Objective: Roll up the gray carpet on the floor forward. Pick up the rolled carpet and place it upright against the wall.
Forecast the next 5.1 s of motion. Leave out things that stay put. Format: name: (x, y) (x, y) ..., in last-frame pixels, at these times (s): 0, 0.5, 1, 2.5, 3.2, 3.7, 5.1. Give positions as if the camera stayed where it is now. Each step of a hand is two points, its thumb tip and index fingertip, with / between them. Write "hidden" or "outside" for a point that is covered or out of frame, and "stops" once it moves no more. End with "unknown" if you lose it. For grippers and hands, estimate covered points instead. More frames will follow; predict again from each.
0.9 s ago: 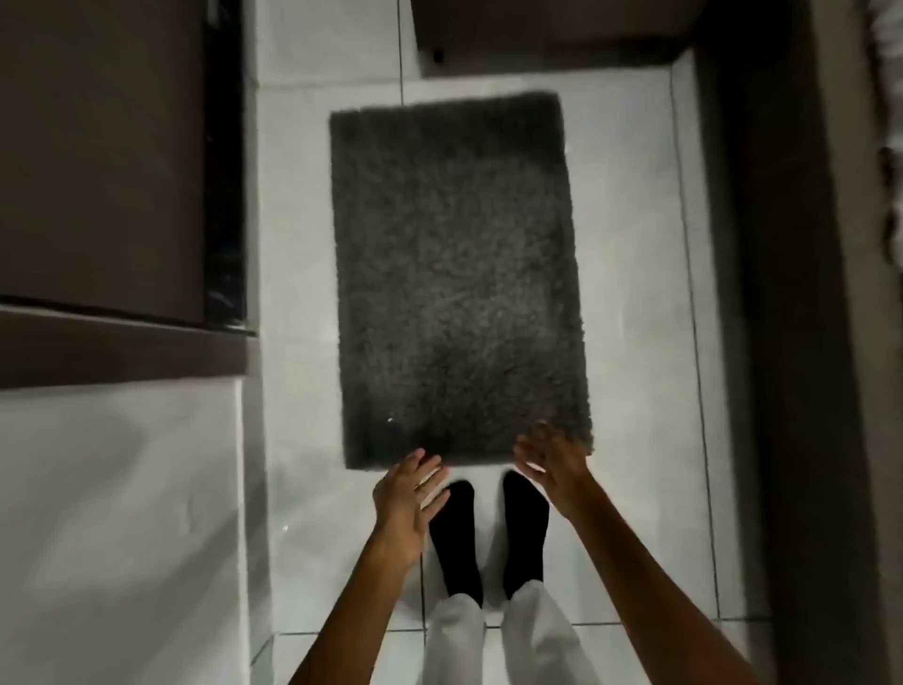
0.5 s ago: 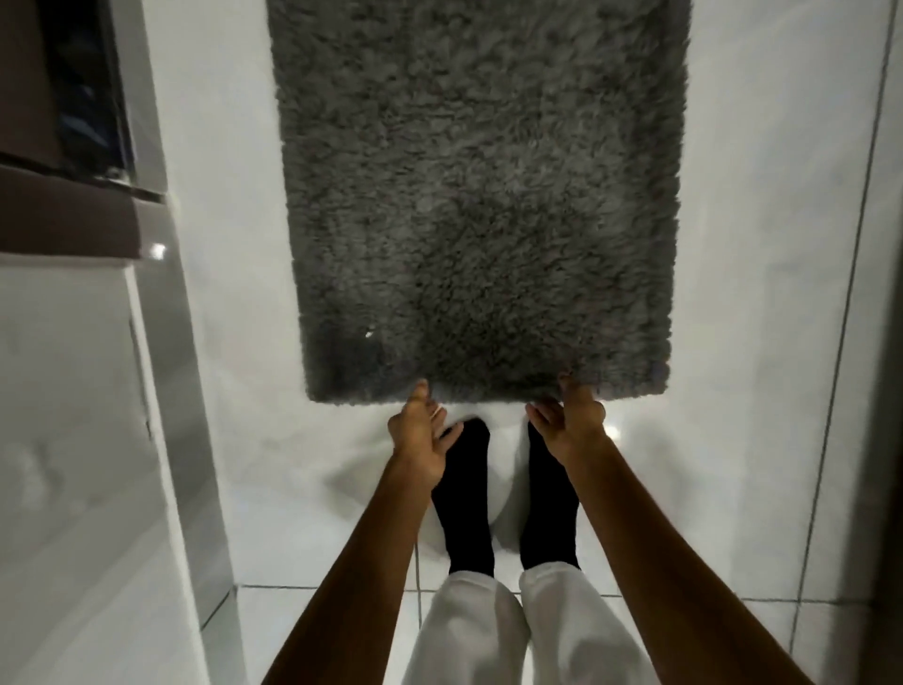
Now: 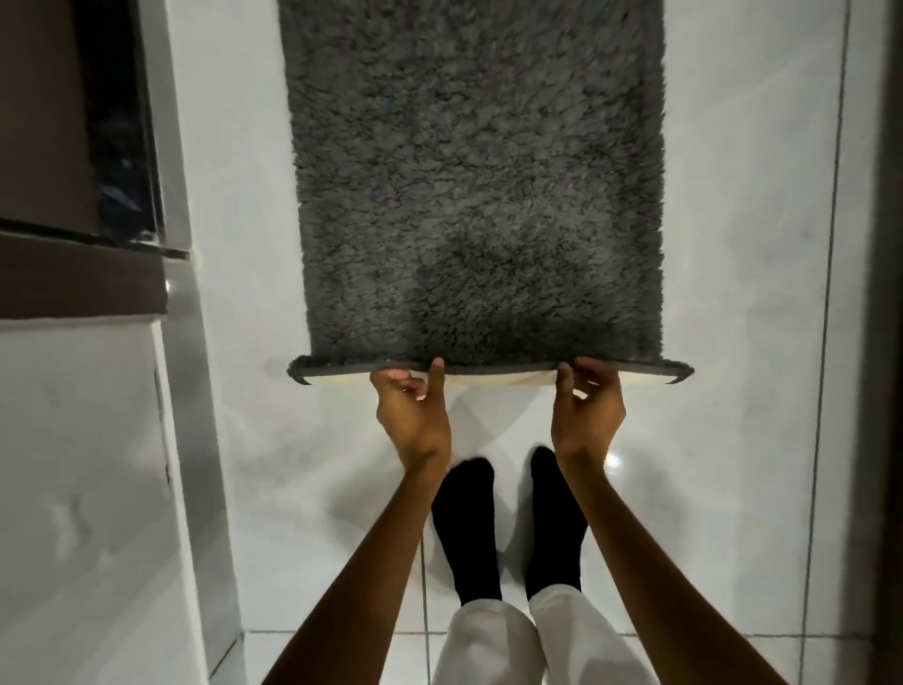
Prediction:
gray shaggy carpet with cream backing: (481, 184) (479, 182) (479, 169) (475, 58) (479, 11) outside outside
left hand: (434, 364)/(414, 378) (435, 376)/(421, 320) (430, 292)/(406, 275) outside outside outside unknown
right hand: (569, 369)/(577, 367) (542, 363)/(540, 326) (500, 329)/(533, 282) (504, 91)/(539, 38) outside outside outside

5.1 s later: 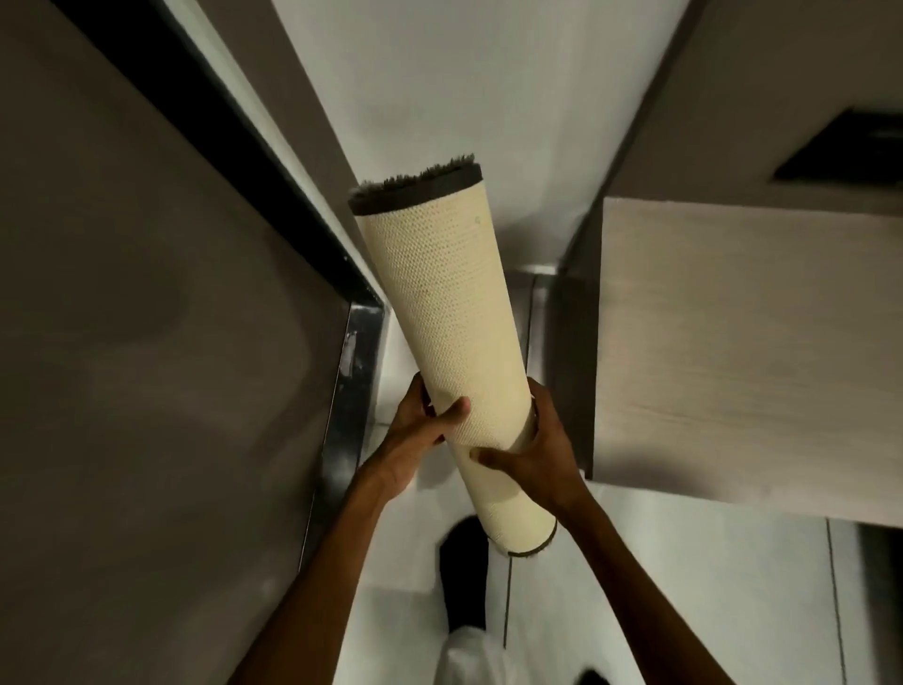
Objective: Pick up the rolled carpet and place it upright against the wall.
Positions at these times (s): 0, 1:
gray shaggy carpet with cream backing: (463, 353) (552, 250)
left hand: (473, 401)/(453, 367) (527, 259)/(516, 256)
right hand: (471, 455)/(516, 381) (495, 311)/(560, 301)

